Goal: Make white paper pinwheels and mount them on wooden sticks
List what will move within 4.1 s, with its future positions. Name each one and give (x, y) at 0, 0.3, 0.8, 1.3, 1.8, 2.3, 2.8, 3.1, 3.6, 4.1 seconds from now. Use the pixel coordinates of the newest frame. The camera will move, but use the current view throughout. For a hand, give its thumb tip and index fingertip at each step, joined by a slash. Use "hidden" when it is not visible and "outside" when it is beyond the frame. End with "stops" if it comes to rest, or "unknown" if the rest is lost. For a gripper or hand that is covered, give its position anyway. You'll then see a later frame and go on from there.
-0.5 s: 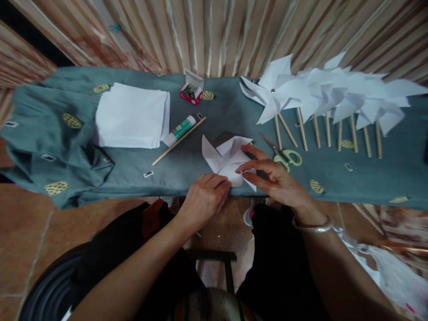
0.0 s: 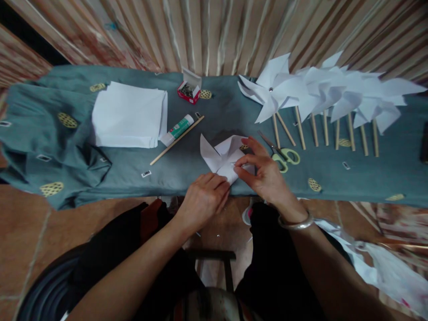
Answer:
left hand: (228, 190)/(228, 187) (225, 188)/(227, 184) (225, 189)/(230, 183) (226, 189)/(230, 183) (225, 189)/(228, 186) (226, 189)/(228, 187) (222, 187)/(227, 183) (199, 167)/(204, 165) (199, 170)/(206, 167) (203, 160)/(211, 158)
right hand: (236, 167)/(234, 169) (234, 165)/(231, 169) (232, 164)/(231, 169) (231, 164)/(227, 168) (230, 164)/(226, 166) (231, 165)/(223, 165) (232, 173)/(217, 165) (234, 176)/(219, 165) stops

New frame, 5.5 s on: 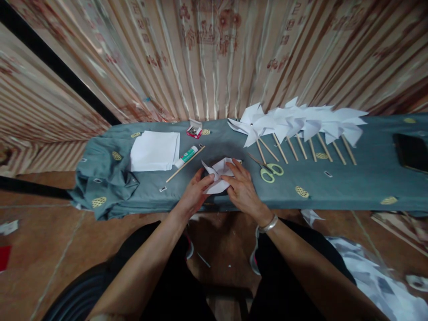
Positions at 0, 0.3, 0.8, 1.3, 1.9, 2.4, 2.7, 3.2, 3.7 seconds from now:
white paper pinwheel: (219, 175) (219, 172) (215, 169) (216, 170) (216, 171) (216, 167) (217, 169) (180, 150) (157, 145)
left hand: (217, 175)/(213, 165) (217, 174)/(214, 165) (219, 173)/(215, 167) (221, 174)/(217, 170) (222, 175)/(218, 171) (216, 172)/(212, 166) (217, 172)/(212, 168) (181, 157)/(178, 152) (158, 149)/(154, 151)
right hand: (231, 185)/(219, 178) (226, 187)/(218, 173) (212, 198)/(215, 171) (221, 193)/(216, 173) (228, 185)/(217, 175) (252, 165)/(241, 155) (244, 159)/(242, 157) (204, 139)/(201, 139) (189, 129)/(190, 130)

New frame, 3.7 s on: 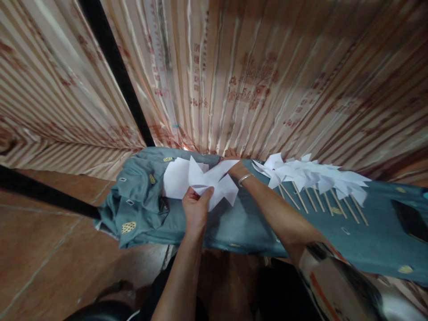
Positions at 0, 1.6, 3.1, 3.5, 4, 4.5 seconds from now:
white paper pinwheel: (213, 182) (214, 186) (211, 183) (223, 186) (235, 186) (236, 188)
left hand: (215, 187)/(206, 185) (216, 191)/(210, 188) (213, 188)/(205, 185) (226, 191)/(216, 188) (239, 191)/(228, 187) (239, 193)/(229, 189)

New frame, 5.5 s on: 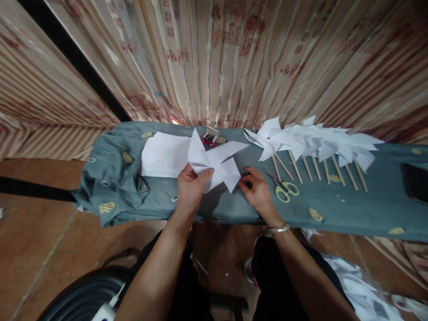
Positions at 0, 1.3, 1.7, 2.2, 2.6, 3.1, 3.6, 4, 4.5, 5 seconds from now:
white paper pinwheel: (214, 163) (254, 181) (252, 182) (254, 183) (255, 184) (254, 184) (254, 181) (252, 178) (252, 180) (254, 182)
left hand: (216, 170)/(207, 165) (256, 187)/(250, 180) (257, 189)/(250, 182) (256, 191)/(251, 182) (258, 193)/(252, 183) (261, 193)/(252, 184) (260, 191)/(248, 183) stops
right hand: (240, 183)/(238, 184) (259, 190)/(257, 192) (257, 191)/(256, 193) (256, 192)/(256, 194) (257, 192)/(256, 194) (256, 191)/(257, 191) (255, 189)/(288, 161) (254, 187)/(278, 164) (254, 189)/(256, 184) (256, 189)/(255, 182)

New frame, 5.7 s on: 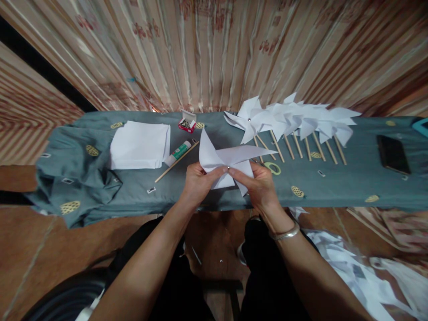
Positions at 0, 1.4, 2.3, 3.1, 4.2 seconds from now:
white paper pinwheel: (227, 164) (226, 166) (226, 166) (225, 166) (221, 172)
left hand: (231, 168)/(224, 167) (228, 169)/(221, 171) (227, 169)/(220, 172) (228, 171)/(221, 170) (226, 176)/(221, 173)
right hand: (227, 170)/(230, 166) (227, 172)/(231, 170) (226, 171)/(229, 169) (227, 171)/(231, 171) (223, 174)/(226, 176)

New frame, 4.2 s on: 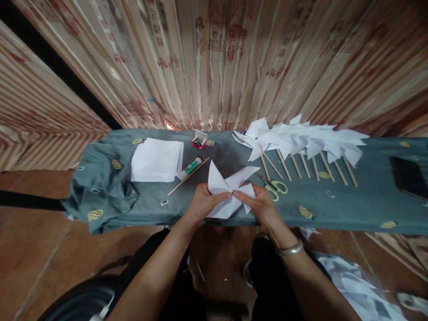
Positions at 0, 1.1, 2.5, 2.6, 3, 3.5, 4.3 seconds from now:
white paper pinwheel: (230, 190) (242, 193) (260, 200) (260, 204) (263, 208) stops
wooden stick: (188, 177) (188, 176) (232, 195) (233, 195) (240, 199) stops
small metal thumbtack: (231, 192) (244, 194) hidden hidden hidden hidden hidden
left hand: (236, 195)/(230, 191) (199, 176)/(202, 168) (236, 196)/(235, 198) (237, 196)/(238, 199) (244, 203)/(246, 200) (248, 205)/(247, 201) (245, 202)/(248, 202)
right hand: (232, 192)/(235, 194) (246, 194)/(248, 196) (274, 204)/(266, 200) (273, 203)/(265, 199) (275, 202)/(266, 198) (277, 203)/(265, 196) (276, 206)/(264, 198)

